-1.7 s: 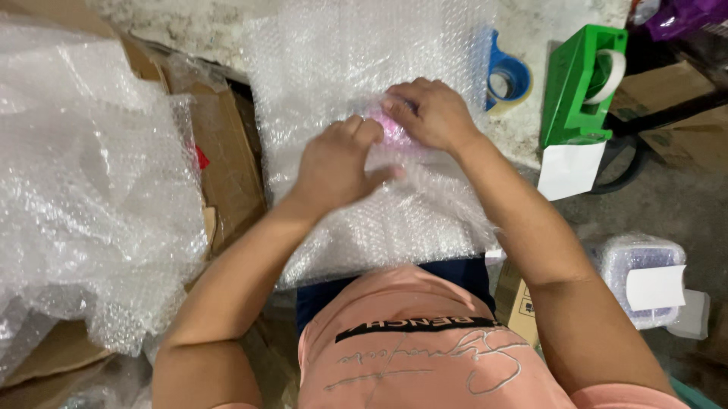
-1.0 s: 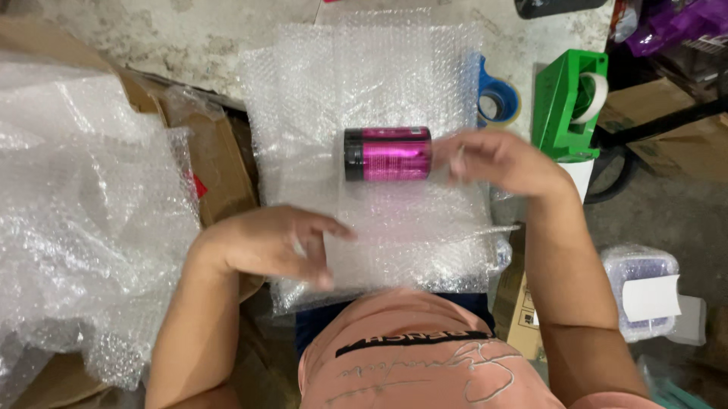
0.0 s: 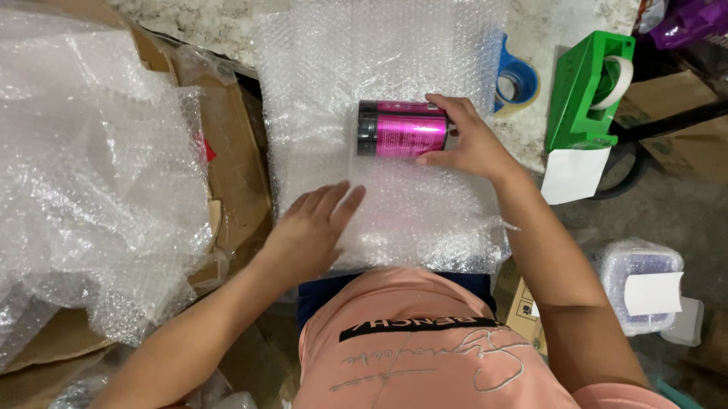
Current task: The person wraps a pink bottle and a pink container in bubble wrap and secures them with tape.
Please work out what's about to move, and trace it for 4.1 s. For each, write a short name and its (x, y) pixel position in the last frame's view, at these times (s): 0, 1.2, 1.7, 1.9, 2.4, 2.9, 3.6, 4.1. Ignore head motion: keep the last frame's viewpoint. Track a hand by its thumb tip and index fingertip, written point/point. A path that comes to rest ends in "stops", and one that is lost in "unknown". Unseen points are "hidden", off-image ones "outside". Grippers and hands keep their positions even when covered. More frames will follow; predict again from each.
pink container with black lid: (402, 130) (399, 140) (399, 140) (399, 140) (399, 140) (399, 140) (385, 134) (390, 105)
bubble wrap sheet: (398, 142) (395, 142) (408, 142) (407, 136) (413, 131) (401, 127) (395, 121) (394, 106)
left hand: (337, 253)/(362, 189) (369, 212)/(355, 209) (373, 175)/(369, 163) (372, 164)/(365, 154) (373, 121)/(367, 106) (385, 123)/(345, 117) (378, 104)/(381, 106) (365, 64)/(360, 67)
right hand: (421, 165)/(428, 96) (416, 230)/(403, 212) (405, 256)/(397, 239) (398, 276)/(393, 265) (488, 148)/(493, 136) (463, 103)/(483, 96) (385, 117)/(390, 99) (388, 71)/(389, 76)

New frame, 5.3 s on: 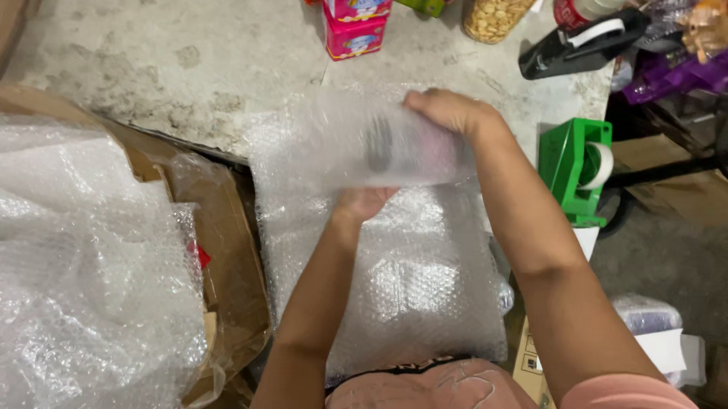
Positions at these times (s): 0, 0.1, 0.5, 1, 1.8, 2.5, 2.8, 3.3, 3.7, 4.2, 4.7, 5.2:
pink container with black lid: (412, 144) (408, 183) (422, 247) (432, 257) (420, 250) (436, 248) (427, 256) (438, 253) (439, 250) (523, 302) (548, 330) (511, 331)
bubble wrap sheet: (387, 139) (393, 182) (412, 214) (429, 233) (421, 227) (433, 220) (433, 223) (438, 228) (436, 229) (494, 203) (552, 300) (492, 303)
blue handheld tape dispenser: (505, 164) (505, 164) (505, 164) (505, 164) (505, 164) (602, 168) (471, 267) (489, 293) (566, 259) (524, 201) (557, 225) (557, 225)
left hand: (360, 151)/(391, 154) (357, 150)/(392, 154) (357, 146)/(382, 167) (431, 273)/(412, 207) (410, 259)/(402, 206) (428, 259)/(427, 224) (432, 259)/(414, 244) (429, 253)/(410, 237) (451, 240)/(410, 164) (482, 314)/(425, 189) (452, 361)/(460, 273) (476, 346)/(488, 256)
right hand: (408, 103)/(408, 118) (418, 143)/(403, 134) (414, 231)/(410, 208) (461, 216)/(454, 212) (532, 111)/(531, 111) (583, 191)/(641, 141) (461, 280)/(463, 231) (487, 312)/(474, 271) (536, 259)/(560, 236) (499, 220)/(509, 187) (528, 274)/(541, 234) (508, 314)/(499, 264)

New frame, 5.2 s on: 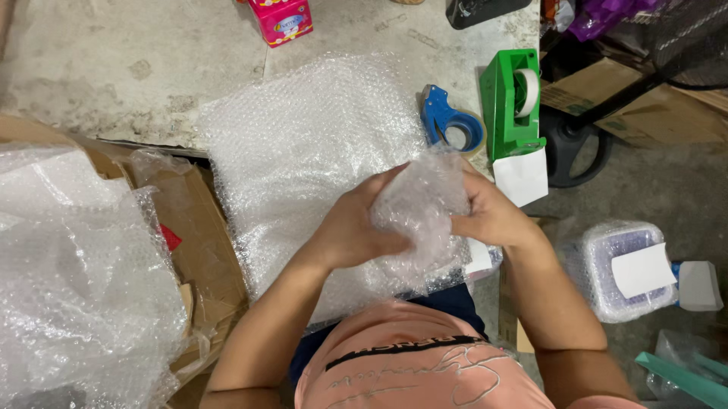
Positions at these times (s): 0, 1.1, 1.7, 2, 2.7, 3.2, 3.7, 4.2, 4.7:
pink container with black lid: (419, 222) (424, 204) (421, 202) (431, 202) (413, 190) (448, 209) (412, 172) (403, 198) (371, 178)
bubble wrap sheet: (421, 214) (427, 197) (427, 193) (433, 197) (413, 184) (451, 207) (415, 164) (406, 194) (388, 173)
blue handheld tape dispenser: (452, 123) (452, 123) (491, 93) (504, 150) (500, 258) (580, 207) (498, 243) (469, 105) (458, 130)
left hand: (406, 251)/(406, 168) (432, 232)/(441, 196) (451, 226)/(450, 204) (473, 224)/(470, 212) (414, 212)/(404, 173) (486, 244)/(442, 167) (431, 186)/(342, 98) (392, 251)/(384, 154) (328, 224)/(272, 131)
right hand: (442, 224)/(426, 179) (453, 178)/(456, 141) (486, 113)/(508, 66) (503, 132)/(502, 81) (492, 285)/(477, 247) (612, 234)/(623, 157) (492, 268)/(486, 214) (463, 125)/(466, 84) (439, 157)/(440, 127)

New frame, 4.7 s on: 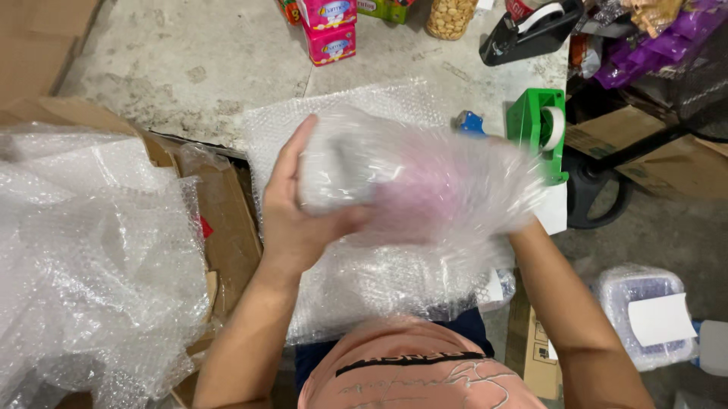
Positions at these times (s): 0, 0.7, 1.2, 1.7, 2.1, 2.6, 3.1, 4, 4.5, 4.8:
pink container with black lid: (398, 187) (437, 221) (436, 230) (460, 235) (470, 243) (465, 249) (466, 244) (463, 213) stops
bubble wrap sheet: (415, 184) (445, 223) (452, 231) (471, 230) (478, 247) (469, 245) (467, 242) (463, 211) stops
left hand: (365, 217)/(319, 133) (431, 285)/(363, 192) (453, 289)/(455, 265) (446, 296)/(409, 188) (452, 292)/(437, 189) (447, 256)/(457, 220) (460, 244)/(474, 204) (484, 252)/(476, 196) (490, 241)/(480, 199) (489, 245)/(479, 204)
right hand: (462, 177)/(465, 148) (439, 265)/(432, 219) (436, 268)/(431, 216) (465, 249)/(478, 191) (489, 288)/(476, 218) (482, 271)/(474, 219) (477, 233)/(483, 216) (472, 199)/(484, 164) (451, 159)/(483, 118) (463, 157)/(482, 116)

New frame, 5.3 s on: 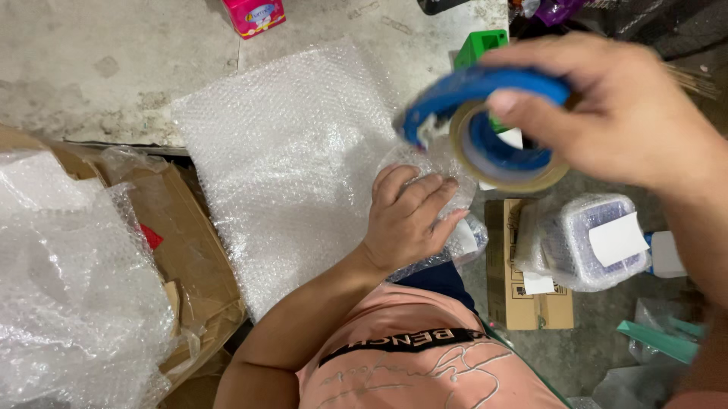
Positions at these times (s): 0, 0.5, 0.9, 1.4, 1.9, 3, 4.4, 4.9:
pink container with black lid: (423, 193) (409, 172) (423, 186) (430, 184) (430, 180) (379, 214) (322, 131) (307, 143)
bubble wrap sheet: (425, 190) (413, 168) (426, 183) (432, 181) (432, 174) (379, 214) (322, 129) (306, 141)
blue handheld tape dispenser: (491, 123) (550, 223) (507, 244) (581, 277) (547, 237) (434, 105) (427, 116) (427, 116)
white paper label: (505, 163) (505, 163) (505, 163) (505, 163) (505, 163) (505, 163) (497, 163) (470, 169)
left hand: (463, 214)/(454, 185) (435, 191)/(420, 171) (445, 209)/(427, 153) (447, 229)/(412, 153) (465, 220)/(371, 123) (378, 237)/(339, 165) (332, 170)/(304, 88) (292, 147)/(270, 115)
right hand: (494, 107)/(487, 61) (560, 227)/(544, 186) (520, 290)/(483, 235) (582, 329)/(557, 246) (548, 285)/(556, 212) (427, 139)/(418, 102) (507, 167)/(525, 144) (493, 171)/(496, 130)

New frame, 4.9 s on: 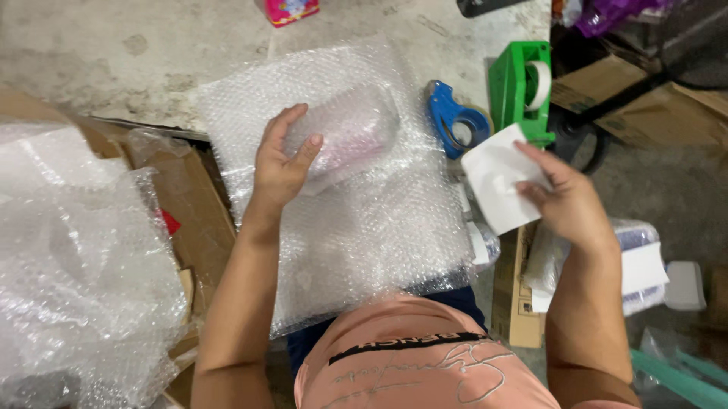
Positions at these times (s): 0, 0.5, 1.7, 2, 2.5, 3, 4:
pink container with black lid: (339, 139) (336, 133) (339, 103) (335, 102) (335, 100) (328, 100) outside
bubble wrap sheet: (339, 136) (336, 129) (342, 101) (338, 100) (337, 98) (331, 98) outside
white paper label: (506, 178) (306, 161) (350, 95) (353, 94) (324, 93) (301, 93) outside
left hand: (325, 141)/(306, 108) (298, 129)/(280, 107) (339, 140)/(319, 88) (335, 135)/(315, 83) (337, 149)/(314, 75) (320, 158)/(302, 67) outside
right hand: (522, 183)/(529, 142) (366, 170)/(360, 148) (556, 127)/(559, 134) (547, 159)/(554, 164) (356, 144)/(358, 145) (357, 136)/(379, 144) outside

